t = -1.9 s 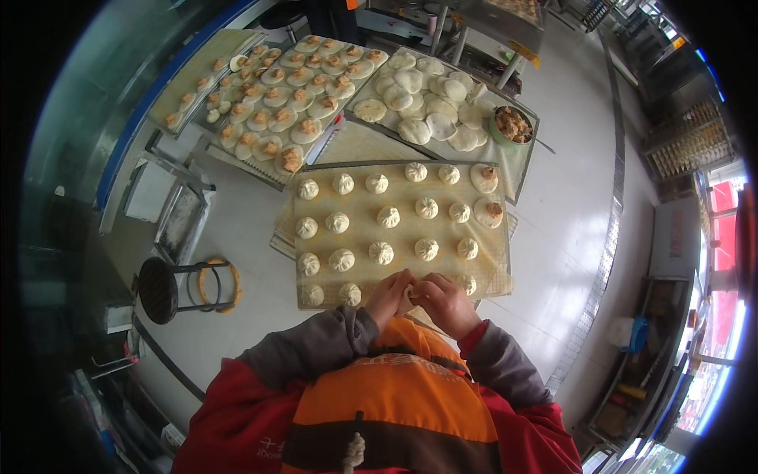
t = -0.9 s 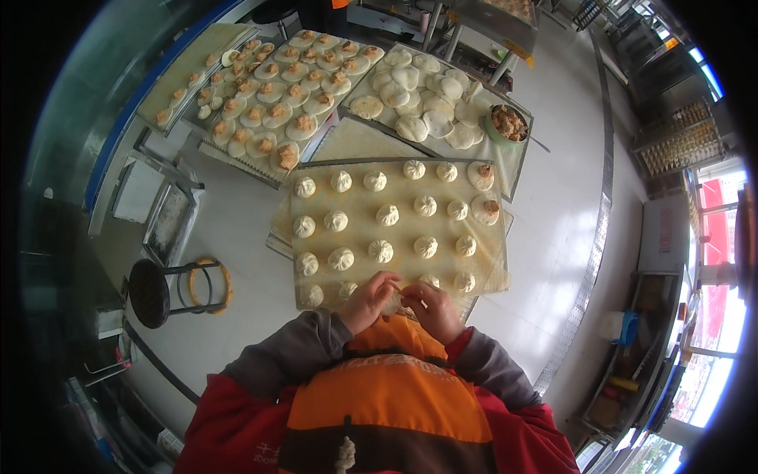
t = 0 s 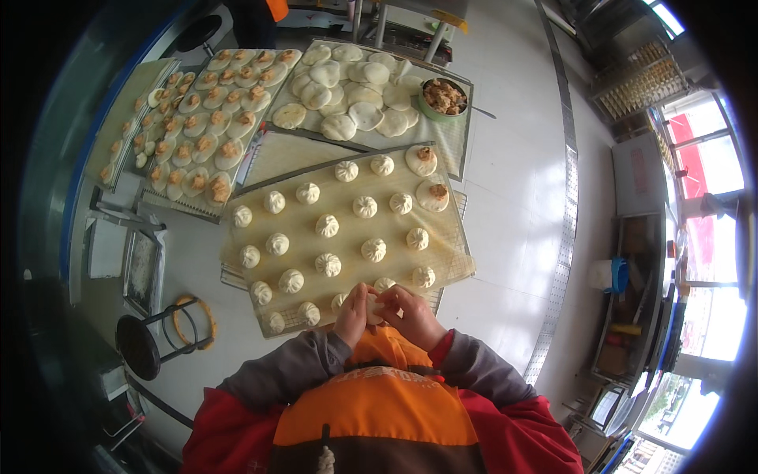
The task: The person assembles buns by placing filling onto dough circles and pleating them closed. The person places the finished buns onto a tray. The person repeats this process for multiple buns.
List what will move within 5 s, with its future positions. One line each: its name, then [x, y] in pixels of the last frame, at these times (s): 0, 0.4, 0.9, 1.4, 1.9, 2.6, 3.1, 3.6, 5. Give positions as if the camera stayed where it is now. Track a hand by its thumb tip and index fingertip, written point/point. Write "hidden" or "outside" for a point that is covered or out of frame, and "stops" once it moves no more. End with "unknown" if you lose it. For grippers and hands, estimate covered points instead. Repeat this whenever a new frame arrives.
pleated white bun: [375, 308] [418, 292] [455, 267] stops
dough circle with filling, pleated into a bun: [432, 196] [432, 196] [432, 196] [436, 197] [434, 206] [437, 270] [391, 283] [377, 293] [382, 305]
left hand: [362, 284]/[378, 297] [400, 266]/[415, 271] [425, 226]/[421, 220] [431, 198]/[427, 191] [428, 216]/[423, 195] [427, 253]/[430, 248] [369, 265]/[384, 261] [361, 272]/[373, 274] [387, 305]/[385, 283]
right hand: [381, 314]/[383, 305] [417, 299]/[419, 273] [451, 280]/[458, 259] [443, 201]/[441, 188] [436, 203]/[441, 201] [445, 256]/[437, 254] [418, 270]/[409, 266] [400, 279]/[394, 277] [392, 301]/[391, 292]

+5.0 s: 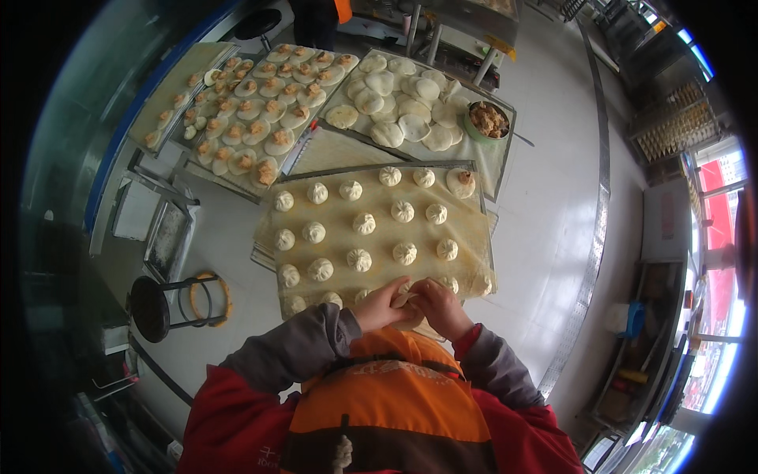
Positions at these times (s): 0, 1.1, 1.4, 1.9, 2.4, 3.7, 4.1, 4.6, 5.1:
dough circle with filling, pleated into a bun: [406, 302] [404, 307] [408, 302] [398, 294] [400, 293] [398, 296] [383, 301] [390, 307] [437, 285]
left hand: [410, 306]/[411, 285] [402, 304]/[411, 297] [405, 300]/[412, 282] [399, 291]/[401, 270] [403, 300]/[409, 283] [394, 272]/[409, 283] [385, 281]/[394, 288] [387, 270]/[400, 298] [427, 265]/[435, 268]
right hand: [416, 302]/[415, 294] [409, 305]/[407, 296] [413, 302]/[414, 295] [407, 291]/[407, 286] [406, 295]/[402, 289] [411, 294]/[412, 288] [399, 299]/[397, 292] [403, 304]/[399, 296] [437, 296]/[439, 275]

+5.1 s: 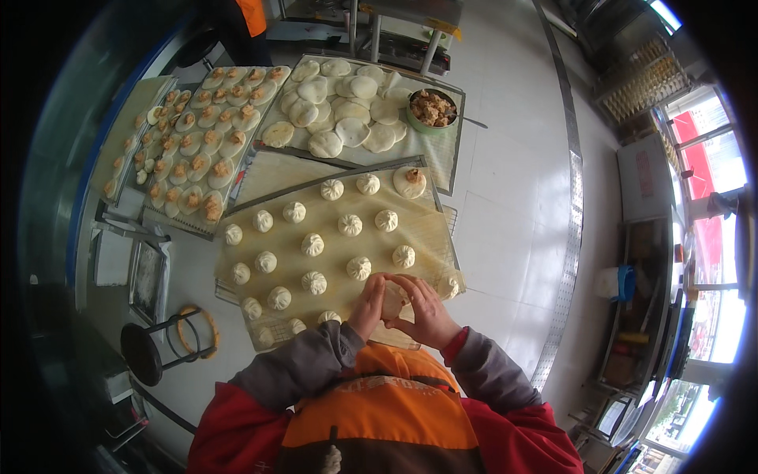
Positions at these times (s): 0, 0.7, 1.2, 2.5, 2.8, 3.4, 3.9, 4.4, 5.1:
dough circle with filling, pleated into a bun: [393, 300] [436, 251] stops
dough circle with filling, pleated into a bun: [410, 181] [410, 183] [414, 180] [393, 185] [390, 237] [337, 290] [347, 319] [345, 325] [353, 340]
left hand: [381, 280]/[392, 279] [417, 182]/[392, 180] [422, 180]/[402, 177] [390, 180]/[390, 168] [373, 228]/[386, 219] [348, 297]/[348, 272] [356, 322]/[344, 295] [350, 322]/[352, 305] [362, 333]/[363, 321]
right hand: [396, 310]/[393, 290] [431, 207]/[432, 194] [422, 185]/[421, 179] [414, 171]/[406, 170] [406, 230]/[400, 228] [372, 289]/[368, 281] [368, 301]/[363, 290] [368, 308]/[368, 302] [371, 330]/[368, 324]

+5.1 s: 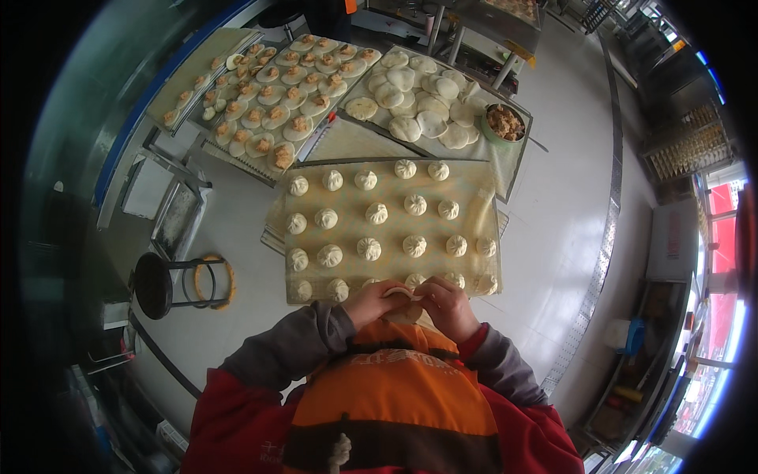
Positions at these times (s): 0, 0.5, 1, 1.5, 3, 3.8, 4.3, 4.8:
dough circle with filling, pleated into a bun: [404, 303] [405, 301] [401, 299] [395, 297] [394, 292] [384, 292] [374, 287] [394, 284]
left hand: [408, 303]/[410, 293] [406, 297]/[414, 281] [400, 295]/[407, 296] [396, 297]/[410, 291] [387, 264]/[401, 274] [377, 272]/[393, 275] [364, 252]/[383, 278] [380, 256]/[399, 275]
right hand: [419, 300]/[419, 293] [410, 298]/[411, 289] [403, 298]/[400, 290] [404, 298]/[400, 290] [403, 291]/[397, 281] [397, 288]/[398, 284] [388, 285]/[385, 279] [401, 290]/[405, 281]

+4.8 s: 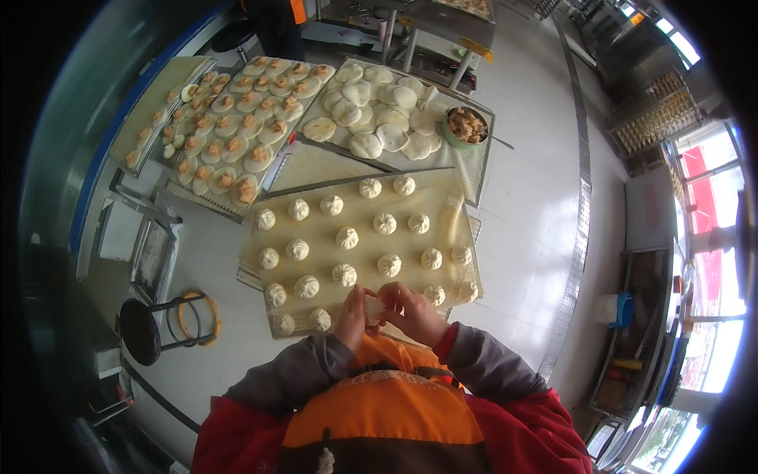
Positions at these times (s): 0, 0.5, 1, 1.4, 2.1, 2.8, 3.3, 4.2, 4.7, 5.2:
dough circle with filling, pleated into a bun: [374, 309] [410, 303] [432, 274] [455, 218] hidden hidden hidden [449, 219] stops
small pleated white bun: [168, 152] [168, 152] [168, 152] [168, 152] [168, 152] [175, 158] [144, 180] [164, 184] [238, 220] [447, 182]
left hand: [356, 284]/[377, 299] [395, 273]/[413, 301] [395, 263]/[419, 271] [275, 278]/[287, 277] [169, 172]/[165, 168] [182, 166]/[178, 158] [139, 178]/[151, 168] [165, 175]/[180, 175] [234, 183]/[267, 197] [220, 244]/[231, 246]
right hand: [382, 315]/[385, 306] [416, 310]/[411, 301] [425, 287]/[425, 258] [449, 234]/[449, 213] [256, 155]/[253, 139] [181, 161]/[174, 153] [151, 177]/[143, 164] [168, 190]/[162, 180] [235, 233]/[233, 198] [440, 191]/[449, 176]

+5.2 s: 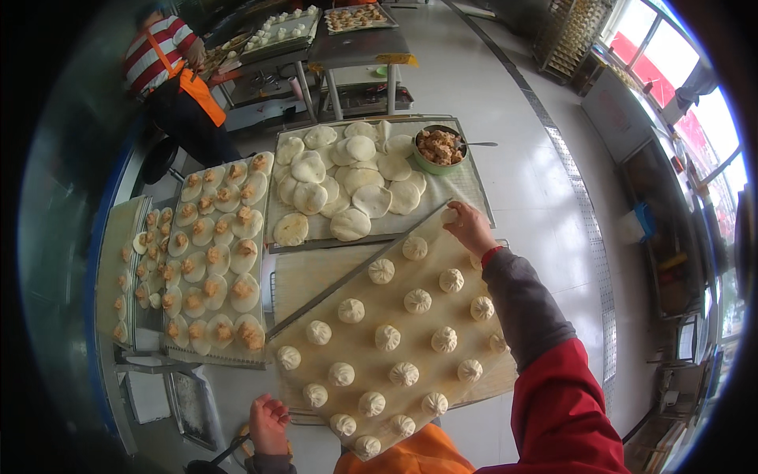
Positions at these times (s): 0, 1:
left hand: [255, 402]/[267, 396] [332, 277]/[330, 275]
right hand: [448, 230]/[449, 209] [433, 422]/[433, 416]

